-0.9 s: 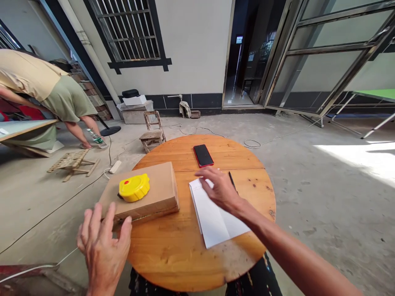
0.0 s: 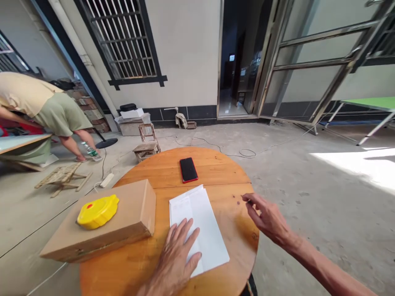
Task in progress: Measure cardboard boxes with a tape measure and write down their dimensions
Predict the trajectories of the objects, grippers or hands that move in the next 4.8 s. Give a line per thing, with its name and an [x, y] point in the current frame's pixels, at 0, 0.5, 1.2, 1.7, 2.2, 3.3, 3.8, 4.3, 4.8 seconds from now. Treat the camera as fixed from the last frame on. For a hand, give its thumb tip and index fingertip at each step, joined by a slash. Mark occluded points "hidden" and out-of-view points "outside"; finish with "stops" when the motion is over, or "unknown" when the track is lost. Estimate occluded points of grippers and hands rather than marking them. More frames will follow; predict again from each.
black pen: [219, 195] [226, 192] [207, 196] stops
left hand: [193, 250]/[200, 230] [193, 241]/[196, 225] [200, 231]/[199, 214] [201, 230]/[198, 210] [202, 229]/[199, 213] stops
right hand: [250, 204]/[243, 203] [217, 191]/[218, 195] [196, 194]/[196, 197] [195, 197]/[193, 200] stops

